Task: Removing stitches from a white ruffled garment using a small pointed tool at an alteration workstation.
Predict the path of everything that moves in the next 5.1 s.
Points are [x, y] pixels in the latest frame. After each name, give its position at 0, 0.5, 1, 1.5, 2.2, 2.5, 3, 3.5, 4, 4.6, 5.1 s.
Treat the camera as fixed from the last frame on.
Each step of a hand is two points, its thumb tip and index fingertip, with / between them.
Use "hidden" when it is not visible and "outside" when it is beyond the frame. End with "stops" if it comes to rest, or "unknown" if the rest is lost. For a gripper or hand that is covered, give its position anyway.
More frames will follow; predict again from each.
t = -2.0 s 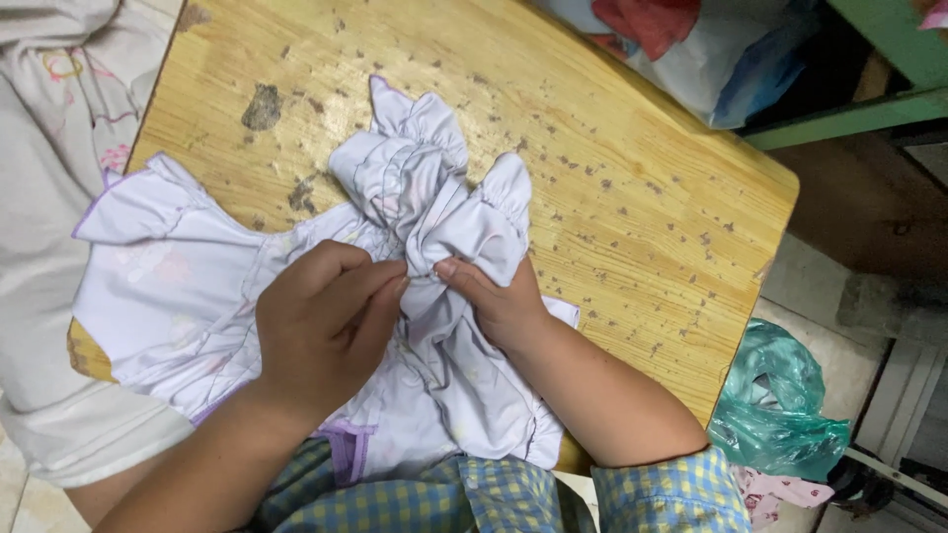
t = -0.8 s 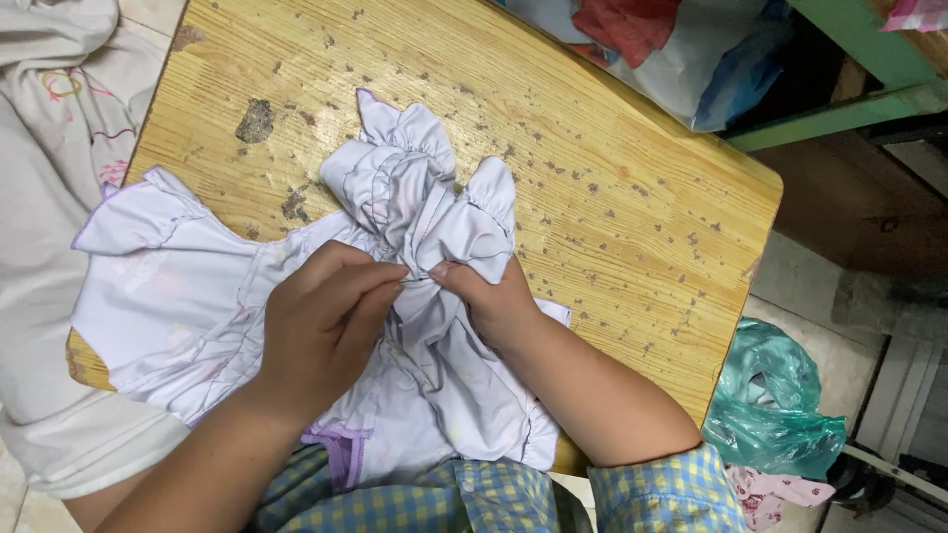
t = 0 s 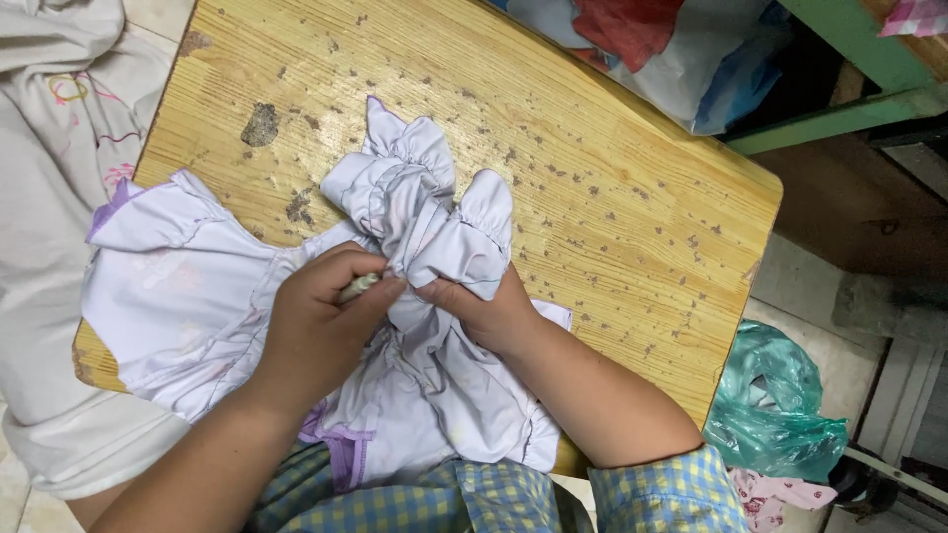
small white-handled seam ripper: [360, 286] [349, 283] [398, 279] [399, 279] [401, 278] [401, 287] [403, 282] [404, 279] [402, 276] [403, 276] [380, 278]
left hand: [398, 280]/[399, 277] [384, 267]/[383, 268] [387, 273]/[387, 272] [383, 272]/[386, 273] [388, 269]/[398, 275] [391, 277]/[405, 282] [392, 272]/[388, 276] [394, 270]/[391, 275] [392, 272]/[393, 270] [389, 270]/[390, 273] [405, 295]/[414, 302]
right hand: [405, 287]/[428, 221] [416, 277]/[436, 220] [428, 276]/[447, 215] [426, 277]/[446, 215] [425, 272]/[446, 206] [429, 272]/[447, 208] [443, 278]/[454, 224] [438, 274]/[449, 220] [437, 277]/[453, 221] [435, 280]/[454, 225] [435, 272]/[456, 213]

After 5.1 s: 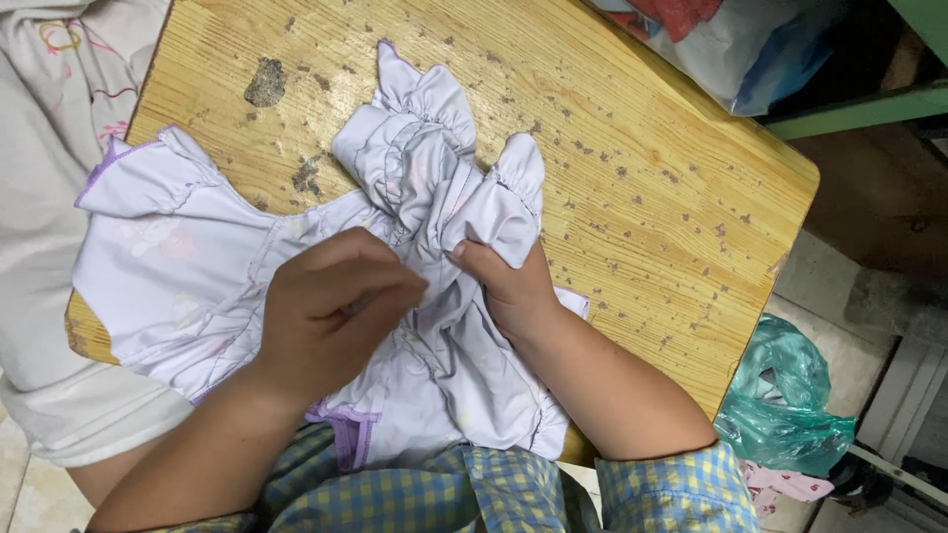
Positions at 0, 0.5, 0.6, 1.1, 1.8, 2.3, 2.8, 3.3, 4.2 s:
white ruffled garment with purple trim: [437, 284] [419, 293] [418, 293] [433, 277] [441, 280] stops
small white-handled seam ripper: [393, 256] [369, 256] [359, 251] [384, 218] [387, 254] [400, 244] [434, 252] [437, 248] [439, 241]
left hand: [421, 276]/[430, 284] [420, 246]/[416, 243] [415, 237]/[401, 241] [434, 221]/[427, 222] [436, 239]/[443, 204] [448, 241]/[436, 193] [428, 244]/[402, 255] [428, 239]/[414, 250] [426, 230]/[417, 239]
right hand: [448, 251]/[472, 189] [405, 298]/[425, 216] [415, 268]/[431, 206] [450, 241]/[453, 206] [460, 242]/[456, 204] [459, 234]/[439, 230] [473, 227]/[469, 173] [482, 240]/[463, 194] [464, 245]/[463, 207]

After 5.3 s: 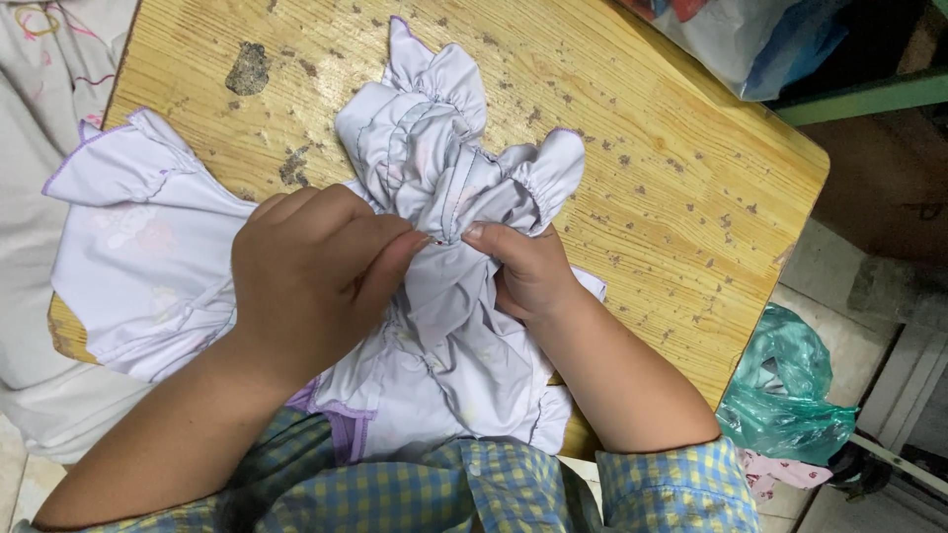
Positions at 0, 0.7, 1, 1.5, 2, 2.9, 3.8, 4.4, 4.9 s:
left hand: [415, 229]/[406, 244] [405, 230]/[407, 247] [411, 233]/[405, 243] [407, 229]/[397, 241] [413, 232]/[407, 245] [412, 226]/[397, 233] [419, 264]/[416, 278] [410, 224]/[403, 237] [411, 225]/[402, 236]

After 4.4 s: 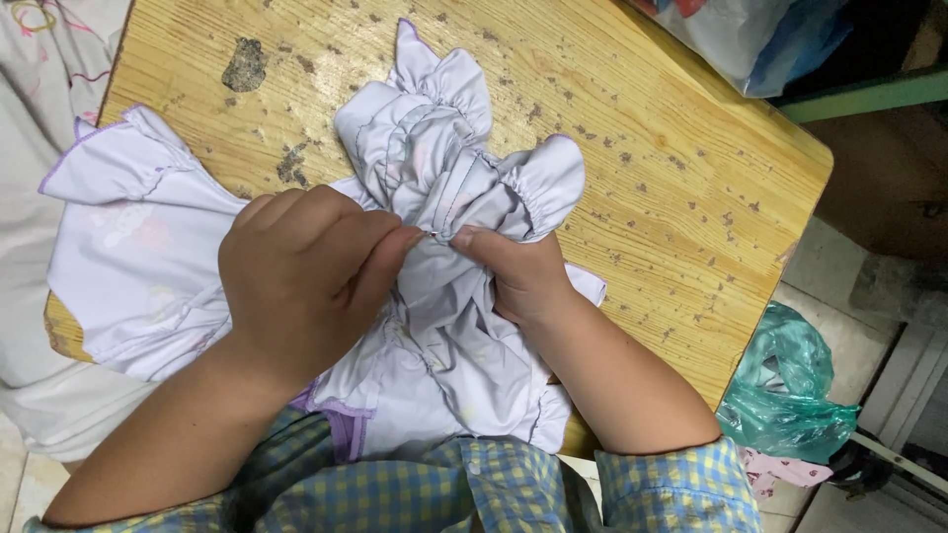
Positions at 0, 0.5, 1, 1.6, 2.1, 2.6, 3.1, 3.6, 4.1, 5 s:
small white-handled seam ripper: [421, 232] [421, 232] [419, 230] [424, 231] [365, 243] [376, 236] [360, 266] [415, 237] stops
left hand: [409, 225]/[402, 238] [411, 226]/[401, 237] [406, 223]/[394, 239] [413, 224]/[402, 238] [416, 236]/[414, 253] [415, 227]/[412, 236] [383, 267]/[400, 269] [414, 236]/[405, 226] [414, 246]/[395, 243] [411, 239]/[394, 241]
right hand: [458, 239]/[457, 200] [459, 238]/[458, 196] [457, 235]/[456, 193] [457, 236]/[461, 199] [448, 239]/[444, 194] [441, 244]/[441, 201] [445, 226]/[449, 180] [454, 241]/[450, 197] [460, 240]/[451, 212] [461, 239]/[460, 204]

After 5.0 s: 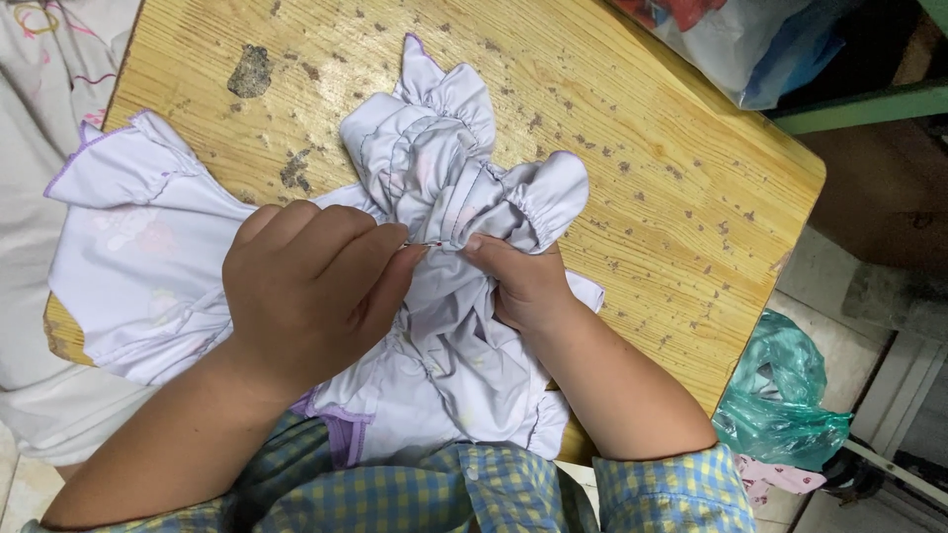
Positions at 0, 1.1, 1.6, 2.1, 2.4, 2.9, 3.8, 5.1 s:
small white-handled seam ripper: [415, 244] [416, 241] [375, 251] [397, 241] [400, 246] [407, 240] [407, 238] [400, 236]
left hand: [414, 244]/[397, 247] [416, 237]/[398, 249] [417, 247]/[418, 255] [412, 236]/[403, 244] [421, 243]/[413, 248] [420, 236]/[407, 245] [416, 233]/[402, 241] [413, 231]/[398, 242]
right hand: [462, 244]/[461, 210] [456, 241]/[464, 211] [458, 245]/[458, 212] [459, 237]/[461, 198] [456, 239]/[461, 201] [459, 232]/[463, 184] [453, 239]/[465, 192] [450, 238]/[465, 192]

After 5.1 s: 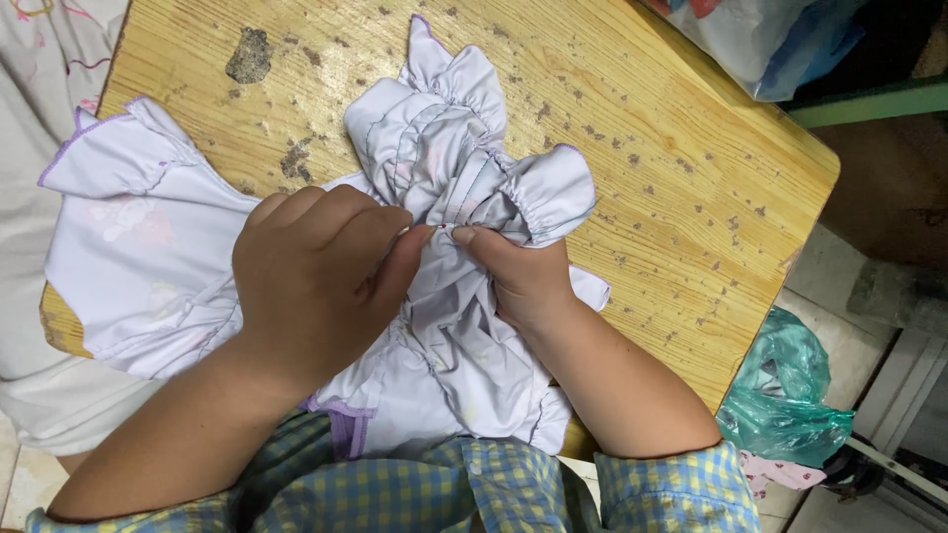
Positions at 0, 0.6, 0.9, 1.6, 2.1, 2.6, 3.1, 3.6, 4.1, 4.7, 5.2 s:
small white-handled seam ripper: [406, 230] [389, 235] [388, 238] [404, 229] [380, 239] [369, 269] [399, 226] [403, 224] [360, 345] [405, 222] [403, 221]
left hand: [420, 224]/[403, 235] [424, 227]/[410, 236] [423, 234]/[420, 242] [418, 225]/[402, 236] [424, 235]/[422, 248] [428, 251]/[431, 270] [421, 219]/[406, 231] [421, 219]/[407, 228] [432, 387]/[424, 376] [420, 215]/[409, 230] [419, 212]/[406, 226]
right hand: [456, 231]/[472, 184] [454, 236]/[466, 199] [458, 234]/[470, 182] [455, 233]/[471, 191] [456, 236]/[467, 211] [458, 222]/[470, 172] [455, 232]/[465, 186] [452, 231]/[464, 183] [468, 214]/[478, 162] [457, 228]/[460, 204] [455, 228]/[460, 218]

